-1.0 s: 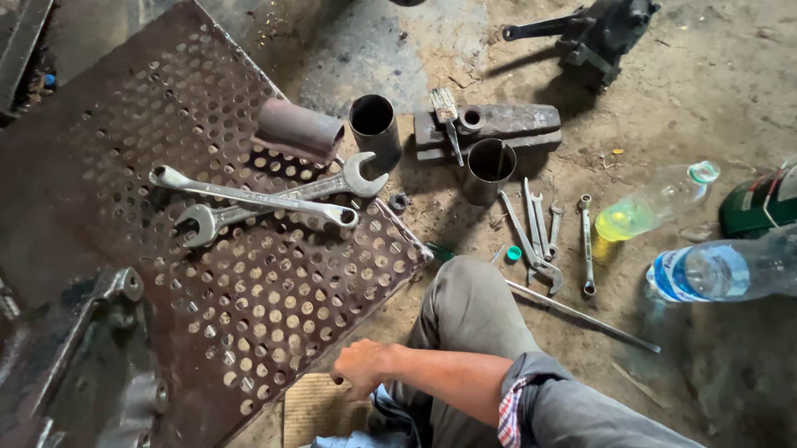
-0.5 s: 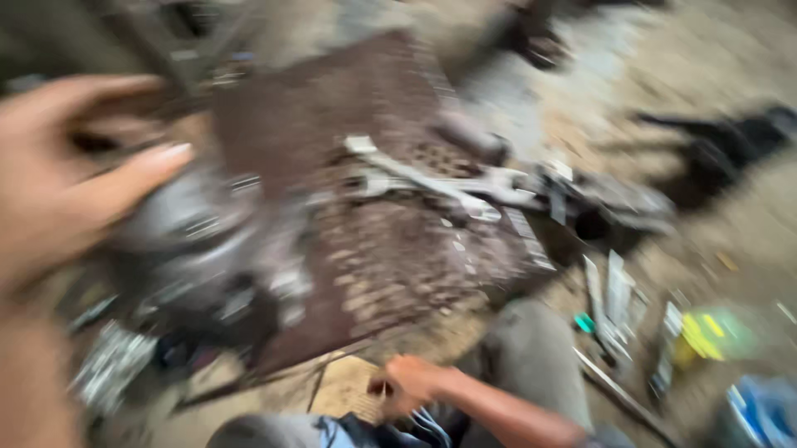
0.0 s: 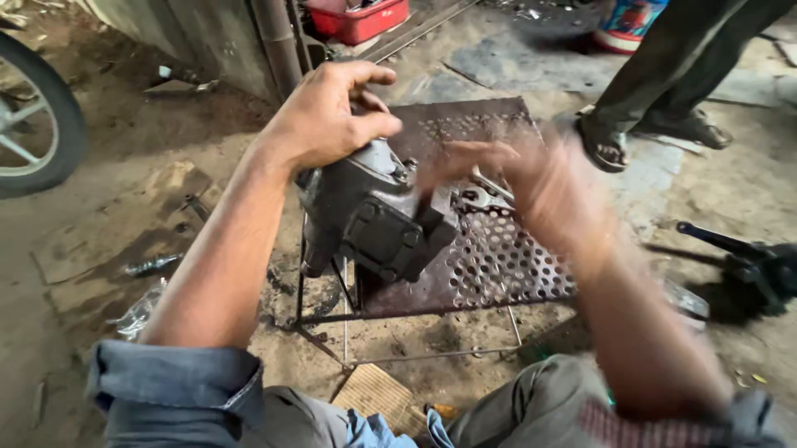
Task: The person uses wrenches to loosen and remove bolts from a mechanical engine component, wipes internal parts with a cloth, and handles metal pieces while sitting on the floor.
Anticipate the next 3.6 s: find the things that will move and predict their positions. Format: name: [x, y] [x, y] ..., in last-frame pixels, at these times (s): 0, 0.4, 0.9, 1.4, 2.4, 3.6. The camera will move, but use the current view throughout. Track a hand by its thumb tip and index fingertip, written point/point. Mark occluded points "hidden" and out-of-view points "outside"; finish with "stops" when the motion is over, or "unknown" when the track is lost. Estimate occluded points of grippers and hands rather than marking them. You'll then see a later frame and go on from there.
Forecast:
dark metal gearbox housing: [374, 212] [374, 212] [374, 212] [374, 212] [389, 125] [391, 125]
pair of large silver wrenches: [488, 192] [488, 192] [488, 192] [488, 192] [488, 192] [604, 241]
left hand: [384, 126]/[388, 80] [347, 126]/[341, 78] [341, 108]/[321, 56] [286, 237]/[238, 176] [319, 142]/[294, 147] [359, 89]/[330, 79]
right hand: [566, 94]/[462, 116] [437, 176]/[423, 108] outside [469, 141]/[462, 100] [420, 116]/[447, 94] [612, 272]/[614, 268]

